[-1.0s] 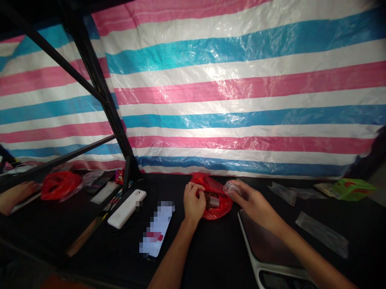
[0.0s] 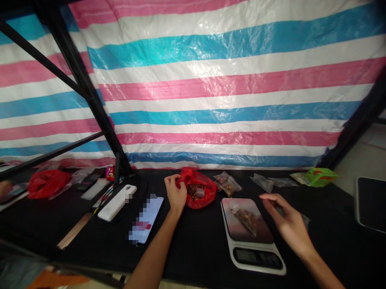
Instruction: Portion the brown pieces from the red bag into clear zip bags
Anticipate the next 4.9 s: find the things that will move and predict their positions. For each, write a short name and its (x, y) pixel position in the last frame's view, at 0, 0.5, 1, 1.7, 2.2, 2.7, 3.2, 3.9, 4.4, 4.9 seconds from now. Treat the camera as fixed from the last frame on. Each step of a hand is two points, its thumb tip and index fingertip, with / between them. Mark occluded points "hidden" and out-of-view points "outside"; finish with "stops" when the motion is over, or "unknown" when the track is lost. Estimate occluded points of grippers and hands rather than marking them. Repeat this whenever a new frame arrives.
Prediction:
red plastic bag: (198, 190) (199, 190) (194, 184) (192, 190) (191, 188) (189, 187) (191, 184) stops
clear zip bag of brown pieces: (244, 218) (244, 218) (235, 201) (176, 178) (181, 180) (181, 179) (191, 179) (199, 187) (194, 186) (195, 188)
small clear plastic cup: (200, 193) (200, 193) (200, 192) (202, 192) (196, 193) (197, 193) (208, 179) (206, 183) (207, 176) hidden
left hand: (179, 183)/(181, 178) (180, 183)/(182, 178) (205, 193)/(209, 192) (175, 175)/(178, 177) (177, 176)/(184, 179) (178, 175)/(183, 178) (194, 181)/(191, 172) (205, 189)/(204, 180) (188, 180)/(193, 175) unknown
right hand: (264, 201)/(260, 198) (254, 207)/(250, 203) (234, 196)/(234, 193) (201, 192)/(198, 190) (199, 193)/(193, 191) (200, 196)/(190, 191) (208, 183)/(208, 175) (211, 182)/(198, 180) (207, 179)/(206, 174) (198, 198)/(195, 186)

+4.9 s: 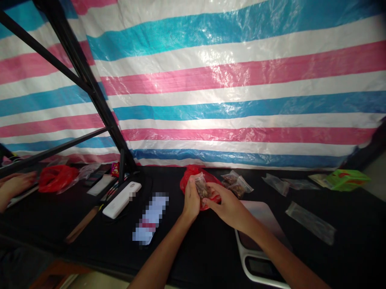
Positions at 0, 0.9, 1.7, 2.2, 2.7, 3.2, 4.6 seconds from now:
red plastic bag: (196, 183) (204, 185) (203, 184) (204, 184) (203, 182) (205, 185) (202, 196)
clear zip bag of brown pieces: (202, 188) (255, 224) (255, 224) (255, 224) (255, 224) (255, 224) (211, 190)
right hand: (206, 199)/(202, 185) (281, 203)/(275, 197) (291, 202)/(284, 199) (289, 204)/(282, 200) (288, 204)/(281, 202) (281, 205)/(274, 204) (212, 188)/(202, 180)

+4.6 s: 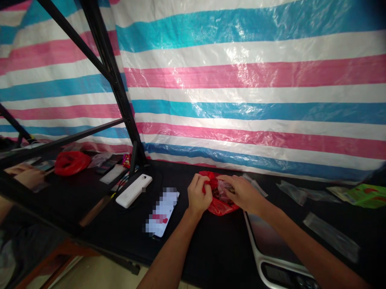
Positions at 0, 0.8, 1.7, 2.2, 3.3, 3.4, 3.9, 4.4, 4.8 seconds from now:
clear zip bag of brown pieces: (224, 190) (274, 223) (274, 223) (269, 219) (250, 205) (251, 205) (254, 209) (255, 209) (258, 210)
left hand: (205, 184)/(210, 183) (201, 184)/(207, 183) (201, 183)/(207, 187) (210, 190)/(217, 194) (240, 192)/(251, 197) (242, 194)/(250, 201) (245, 197)/(252, 208) (252, 202)/(255, 207) (254, 205)/(256, 209)
right hand: (225, 188)/(215, 179) (291, 209)/(283, 201) (301, 209)/(292, 205) (267, 217)/(263, 208) (259, 201)/(254, 202) (262, 200)/(259, 204) (261, 202)/(258, 206) (262, 202)/(257, 204) (263, 202)/(260, 206)

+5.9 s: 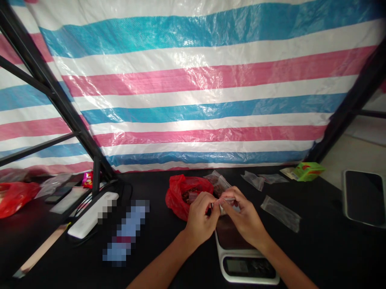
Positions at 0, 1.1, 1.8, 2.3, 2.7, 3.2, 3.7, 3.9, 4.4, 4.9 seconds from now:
clear zip bag of brown pieces: (220, 206) (219, 204) (221, 207) (219, 207) (235, 180) (215, 180) (213, 178) stops
small clear zip bag: (253, 181) (253, 181) (253, 181) (253, 181) (253, 181) (253, 181) (253, 181) (248, 181) (247, 181) (212, 190)
left hand: (217, 204)/(218, 208) (215, 197)/(215, 200) (219, 201)/(219, 201) (215, 198)/(218, 201) (209, 194)/(213, 186) (208, 191)/(215, 191) (211, 194)/(218, 200) (210, 193)/(216, 201) (210, 194)/(216, 203) (215, 196)/(212, 183)
right hand: (221, 199)/(220, 201) (221, 199)/(219, 197) (222, 198)/(220, 200) (223, 196)/(221, 199) (248, 175)/(248, 176) (225, 173)/(226, 170) (253, 188)/(252, 182) (254, 186)/(253, 186) (255, 181)/(256, 173) (227, 191)/(229, 176)

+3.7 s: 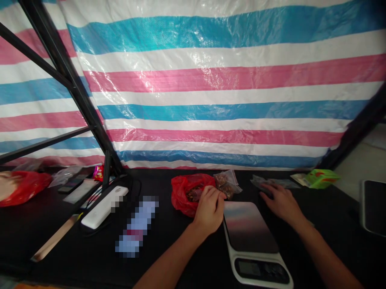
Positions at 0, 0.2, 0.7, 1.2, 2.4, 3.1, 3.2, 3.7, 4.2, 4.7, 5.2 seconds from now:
red plastic bag: (191, 193) (191, 193) (191, 193) (191, 193) (191, 193) (197, 198) (197, 199) (195, 187) (194, 192) (198, 187) (200, 193)
small clear plastic cup: (196, 194) (196, 194) (196, 194) (196, 194) hidden (207, 190) (207, 190) (212, 181) (208, 188) (211, 172) (215, 176)
small clear zip bag: (260, 184) (259, 184) (259, 184) (232, 190) (197, 178) hidden hidden hidden (181, 181) (179, 179) (182, 182)
left hand: (222, 195)/(228, 201) (221, 194)/(227, 202) (221, 195)/(226, 204) (226, 197)/(223, 184) (198, 180)/(197, 171) (186, 187)/(185, 181) (185, 187)/(186, 184) (181, 176)/(184, 171) (187, 184)/(185, 178) (187, 178)/(188, 177) (188, 185)/(190, 185)
right hand: (262, 192)/(261, 186) (263, 190)/(261, 190) (265, 185)/(266, 177) (239, 193)/(241, 178) (227, 191)/(221, 190) (208, 193)/(207, 187) (210, 193)/(209, 186) (207, 184)/(208, 184) (205, 191)/(207, 192) (206, 177)/(205, 177) (213, 181)/(211, 177)

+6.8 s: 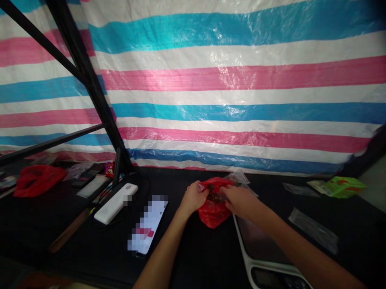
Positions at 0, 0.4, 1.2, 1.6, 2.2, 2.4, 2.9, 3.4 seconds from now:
red plastic bag: (215, 202) (215, 200) (209, 200) stops
small clear plastic cup: (221, 196) (220, 195) (212, 195) (230, 182) (223, 191) (222, 190) (219, 187) (222, 188)
small clear zip bag: (201, 187) (200, 186) (193, 180) (208, 182) (215, 192) (215, 193) (213, 191) (216, 193)
left hand: (205, 191)/(205, 191) (207, 194)/(208, 188) (201, 179)/(197, 177) (213, 184)/(209, 171) (222, 198)/(224, 184) (226, 199)/(225, 184) (225, 192)/(222, 185) (223, 194)/(224, 188)
right hand: (228, 200)/(222, 195) (227, 198)/(221, 195) (218, 201)/(210, 197) (230, 187)/(224, 178) (228, 197)/(222, 190) (230, 195)/(218, 187) (225, 191)/(214, 182) (225, 191)/(220, 184)

